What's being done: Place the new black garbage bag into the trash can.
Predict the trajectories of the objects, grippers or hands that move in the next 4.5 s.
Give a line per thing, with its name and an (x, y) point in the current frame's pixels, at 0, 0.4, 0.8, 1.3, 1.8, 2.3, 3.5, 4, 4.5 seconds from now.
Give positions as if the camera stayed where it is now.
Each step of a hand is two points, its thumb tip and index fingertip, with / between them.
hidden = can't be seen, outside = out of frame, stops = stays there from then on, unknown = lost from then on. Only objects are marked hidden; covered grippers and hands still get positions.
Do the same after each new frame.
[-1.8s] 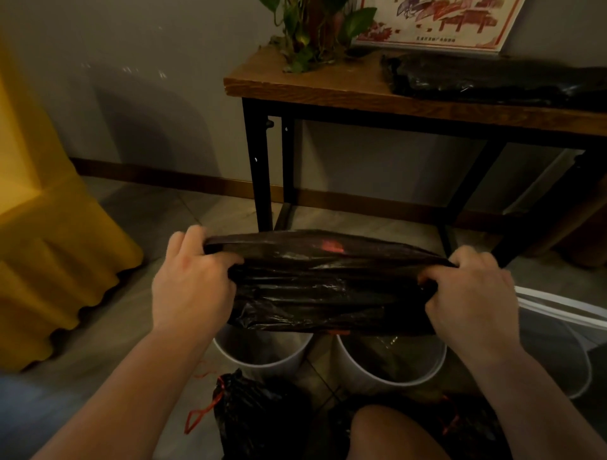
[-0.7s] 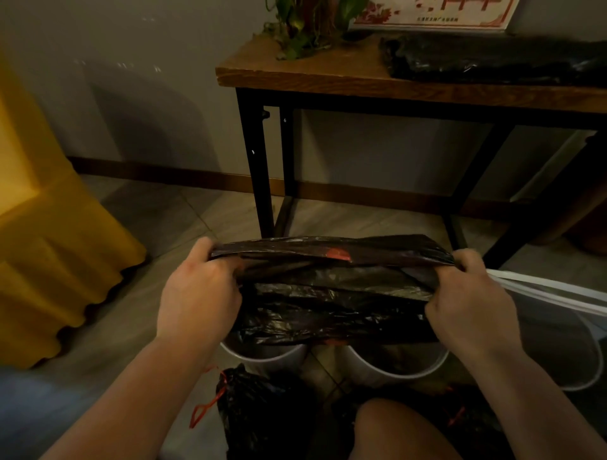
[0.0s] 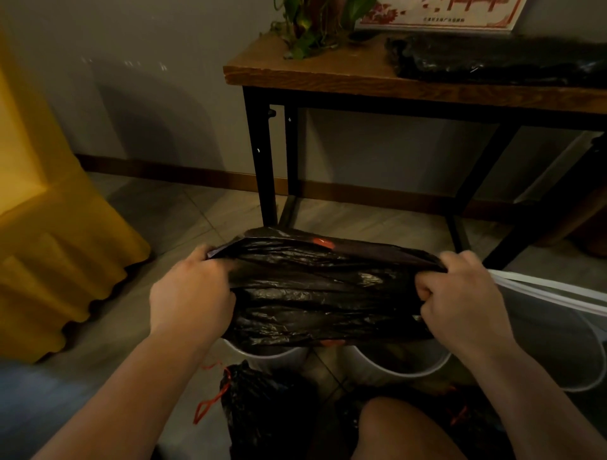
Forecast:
black drawstring garbage bag: (324, 290) (327, 293) (330, 289) (326, 292) (314, 295) (269, 354) hidden hidden (270, 326)
left hand: (226, 283)/(233, 257) (228, 274)/(230, 270) (238, 284)/(242, 272) (227, 281)/(229, 260) (227, 294)/(230, 273) (222, 357)/(247, 321) unknown
right hand: (431, 298)/(426, 303) (433, 292)/(421, 294) (429, 295)/(423, 286) (427, 301)/(421, 287) (413, 313)/(411, 298) (340, 347)/(320, 298) unknown

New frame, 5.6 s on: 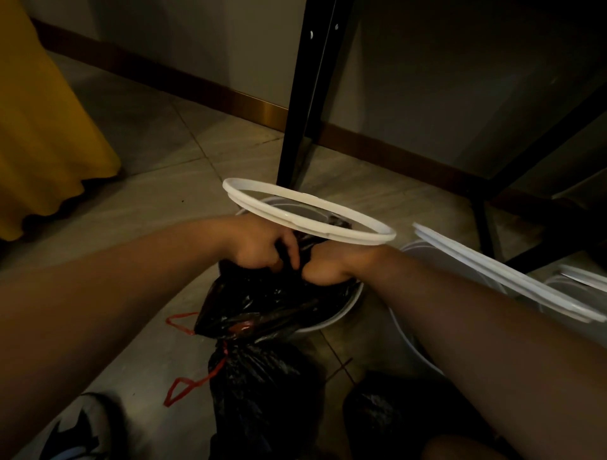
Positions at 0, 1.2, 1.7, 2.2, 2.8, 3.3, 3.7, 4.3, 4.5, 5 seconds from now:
black drawstring garbage bag: (280, 292) (286, 277) (295, 273) (289, 269) (298, 266) (290, 267) stops
white trash can rim ring: (309, 212) (309, 212) (309, 212) (309, 212) (309, 212) (309, 212) (309, 212) (309, 212) (309, 212) (314, 161)
left hand: (277, 265)/(296, 268) (275, 244)/(272, 248) (272, 236)/(278, 234) (253, 237)/(263, 221) (241, 275)/(253, 221) (214, 275)/(237, 239) (209, 302)/(216, 259) (221, 233)/(227, 223) (258, 219)/(264, 204) (260, 204)/(271, 193)
right hand: (306, 274)/(312, 271) (322, 269)/(313, 254) (335, 296)/(330, 292) (326, 289)/(321, 283) (344, 334)/(333, 322) (340, 344)/(322, 333) (340, 345)/(319, 326) (374, 277)/(367, 267) (353, 249)/(355, 241) (346, 219)/(338, 219)

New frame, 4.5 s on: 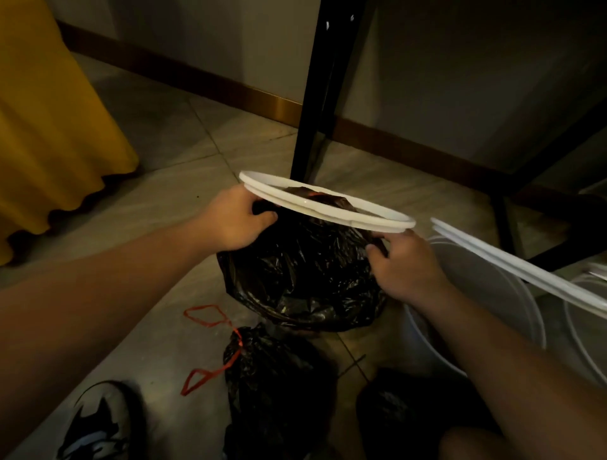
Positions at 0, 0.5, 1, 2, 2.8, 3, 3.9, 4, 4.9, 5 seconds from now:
black drawstring garbage bag: (305, 266) (304, 262) (303, 264) (304, 269) (300, 269) (298, 269) (283, 261) stops
white trash can rim ring: (327, 202) (331, 154) (328, 118) (328, 118) (328, 118) (328, 118) (328, 118) (328, 118) (328, 118) (298, 111)
left hand: (272, 213)/(279, 198) (275, 198)/(285, 187) (271, 191)/(283, 192) (248, 217)/(268, 221) (240, 228)/(247, 221) (248, 221)/(253, 221) (207, 242)/(218, 227) (206, 244)/(214, 229) (220, 197)/(233, 222) (215, 191)/(232, 220)
right hand: (369, 244)/(370, 236) (361, 214)/(352, 214) (328, 201)/(327, 207) (327, 213)/(330, 218) (381, 246)/(371, 247) (379, 253)/(375, 240) (354, 253)/(343, 255) (352, 257)/(343, 258) (393, 65)/(408, 34) (373, 76)/(370, 57)

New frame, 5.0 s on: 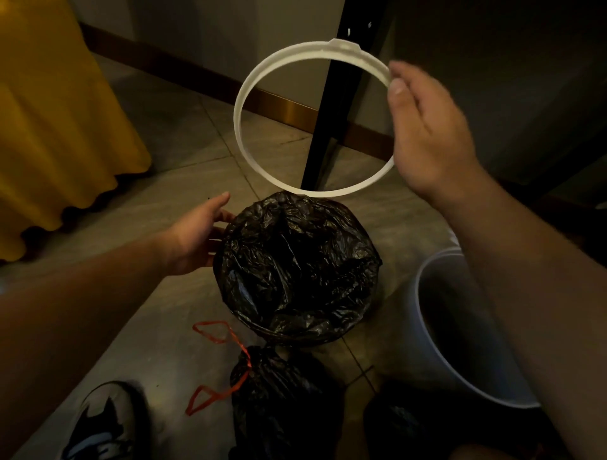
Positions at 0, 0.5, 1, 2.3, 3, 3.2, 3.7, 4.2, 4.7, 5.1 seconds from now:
black drawstring garbage bag: (297, 267) (296, 264) (296, 264) (309, 252) (298, 263) (298, 263) (310, 255) (306, 254) (300, 260) (299, 265)
white trash can rim ring: (321, 119) (302, 239) (302, 265) stops
left hand: (230, 195)/(245, 224) (216, 186)/(237, 223) (246, 220)/(247, 226) (274, 271)/(264, 206) (278, 309)/(276, 230) (279, 310)/(280, 231) (260, 306)/(257, 214) (260, 305)/(260, 215) stops
right hand: (401, 85)/(396, 66) (350, 289)/(338, 278) (332, 333)/(325, 327) (280, 297)/(282, 290) (321, 288)/(327, 255) (325, 287)/(328, 256) (266, 303)/(268, 301) (286, 299)/(283, 304) (302, 290)/(302, 278) (302, 290)/(310, 295)

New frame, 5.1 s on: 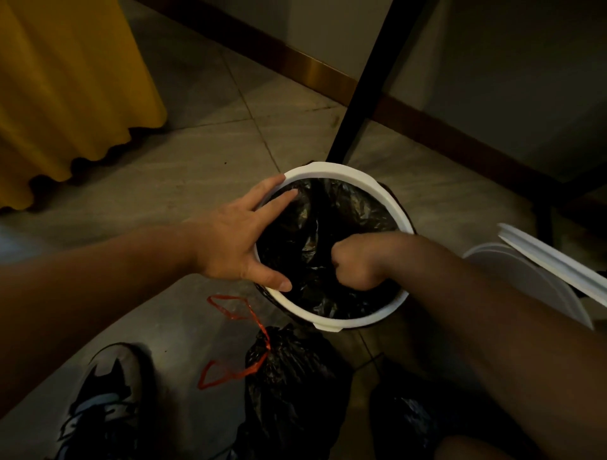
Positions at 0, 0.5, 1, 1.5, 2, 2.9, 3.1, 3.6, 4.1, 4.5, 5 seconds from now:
black drawstring garbage bag: (324, 245) (332, 241) (344, 268) (350, 254) (355, 242) (434, 212) hidden hidden hidden hidden hidden
left hand: (287, 287)/(295, 188) (287, 287)/(296, 187) (321, 269)/(322, 248) unknown
right hand: (326, 272)/(333, 278) (313, 300)/(315, 298) (330, 260)/(325, 253) unknown

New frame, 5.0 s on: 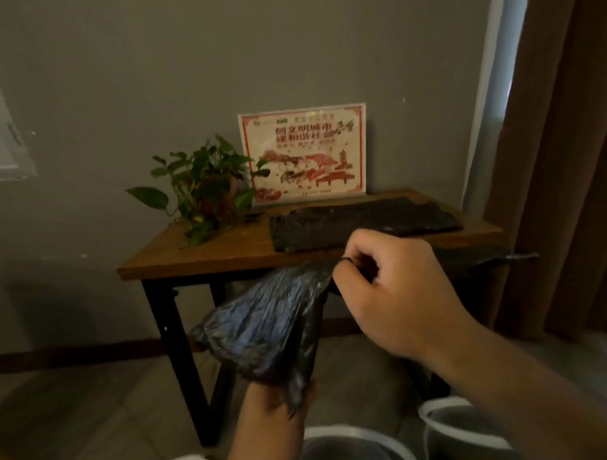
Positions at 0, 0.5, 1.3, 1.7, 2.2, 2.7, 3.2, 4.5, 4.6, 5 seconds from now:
black drawstring garbage bag: (313, 299) (337, 419) outside outside outside outside (328, 440) outside outside outside
right hand: (334, 273)/(346, 296) (353, 325)/(338, 348) outside/(226, 437) (257, 441)/(254, 438) (274, 431)/(278, 434) (344, 421)/(342, 421) (435, 456)/(444, 398) (419, 406)/(443, 420) (435, 403)/(441, 411) (435, 445)/(431, 452)

